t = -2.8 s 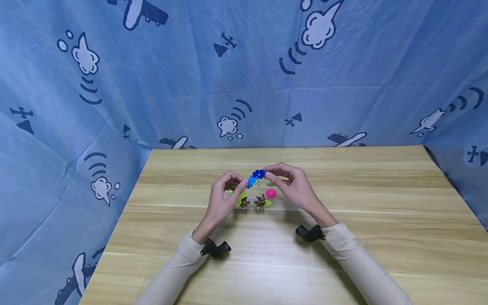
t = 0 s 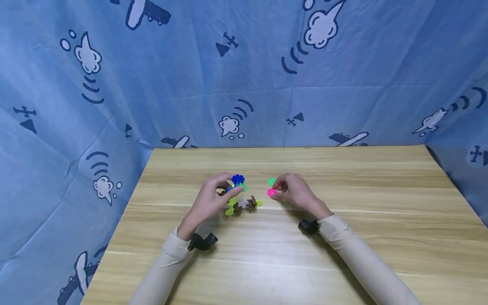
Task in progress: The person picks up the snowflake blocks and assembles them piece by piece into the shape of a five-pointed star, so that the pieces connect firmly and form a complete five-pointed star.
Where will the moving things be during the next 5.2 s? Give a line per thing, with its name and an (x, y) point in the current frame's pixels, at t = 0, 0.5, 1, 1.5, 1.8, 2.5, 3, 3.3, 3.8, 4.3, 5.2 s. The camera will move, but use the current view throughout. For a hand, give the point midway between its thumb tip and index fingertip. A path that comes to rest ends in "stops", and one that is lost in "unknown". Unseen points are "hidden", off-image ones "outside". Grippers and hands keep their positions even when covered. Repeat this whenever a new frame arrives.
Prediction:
multicolored snowflake block assembly: (238, 197) (237, 197) (239, 198) (242, 198) (242, 198) (245, 198) (246, 198) stops
pink snowflake block: (272, 192) (273, 193) (263, 189) (257, 191) (256, 192) (257, 191) (257, 189) stops
right hand: (282, 194) (284, 193) (275, 191) (268, 193) (267, 194) (266, 193) (266, 192) (266, 192) (266, 191) (266, 190) (268, 186)

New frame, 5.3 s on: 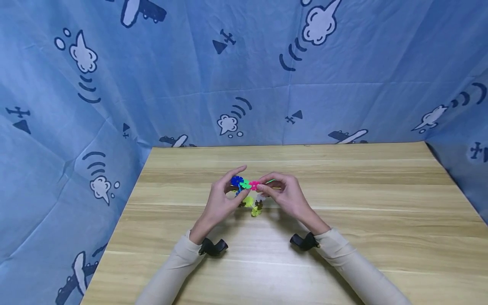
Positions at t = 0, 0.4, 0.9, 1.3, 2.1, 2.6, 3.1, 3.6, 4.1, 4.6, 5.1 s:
multicolored snowflake block assembly: (247, 196) (244, 195) (233, 193) (224, 195) (221, 197) (226, 196) (232, 197) (239, 197) (244, 196) stops
pink snowflake block: (255, 185) (251, 185) (237, 183) (228, 184) (225, 184) (230, 185) (237, 185) (242, 186) (246, 186) stops
joined yellow and green snowflake blocks: hidden hidden hidden (238, 182) (244, 184) (253, 170) (256, 174) (257, 179) stops
left hand: (256, 179) (254, 179) (240, 177) (230, 178) (228, 179) (234, 179) (240, 179) (246, 182) (250, 186) stops
right hand: (266, 186) (264, 185) (266, 166) (247, 177) (251, 186) (260, 174) (262, 178) (263, 182) stops

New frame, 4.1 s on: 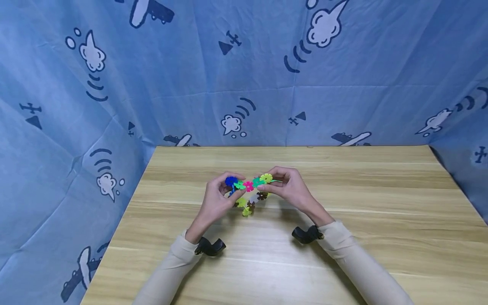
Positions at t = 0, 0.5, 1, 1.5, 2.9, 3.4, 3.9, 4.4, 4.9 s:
pink snowflake block: (249, 186) (249, 187) (249, 185) (246, 181) (245, 185) (242, 182) (239, 180) stops
joined yellow and green snowflake blocks: (262, 180) (263, 182) (262, 181) (258, 177) (255, 178) (251, 174) (248, 174) (246, 173) (244, 173)
green snowflake block: (274, 180) (274, 180) (274, 180) (274, 180) (274, 180) (274, 180) (275, 182) (276, 185) (286, 175)
left hand: (253, 186) (253, 186) (254, 184) (250, 180) (262, 182) (259, 177) (256, 178) stops
right hand: (268, 184) (268, 186) (267, 186) (274, 173) (276, 171) (288, 174) (284, 184) (284, 187) (296, 176)

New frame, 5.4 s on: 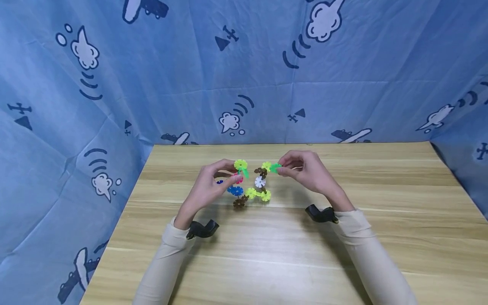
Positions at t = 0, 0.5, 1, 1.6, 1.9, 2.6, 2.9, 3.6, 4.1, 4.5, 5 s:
multicolored snowflake block assembly: (246, 184) (248, 184) (249, 187) (250, 185) (251, 184) (253, 182) (254, 182) (254, 183) (254, 181) (257, 181) (256, 188)
green snowflake block: (275, 169) (259, 176) (257, 177) (257, 177) (256, 177) (255, 175) (256, 175) (255, 174) (256, 173) (256, 174) (256, 177)
right hand: (287, 169) (270, 178) (267, 179) (268, 179) (267, 178) (266, 177) (267, 177) (266, 176) (268, 174) (287, 151) (270, 168)

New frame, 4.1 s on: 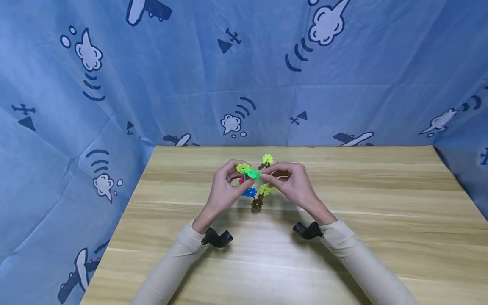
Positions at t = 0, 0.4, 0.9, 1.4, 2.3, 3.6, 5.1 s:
multicolored snowflake block assembly: (255, 184) (258, 184) (257, 190) (254, 189) (255, 191) (258, 188) (276, 188)
pink snowflake block: (242, 180) (239, 180) (238, 181) (234, 181) (235, 185) (240, 181) (268, 177)
joined yellow and green snowflake blocks: (243, 169) (240, 168) (241, 171) (235, 169) (237, 173) (242, 170) (275, 166)
green snowflake block: (257, 175) (257, 177) (258, 180) (252, 178) (255, 181) (259, 177) (282, 177)
right hand: (269, 176) (289, 154) (271, 171) (274, 180) (274, 180) (275, 176) (300, 179)

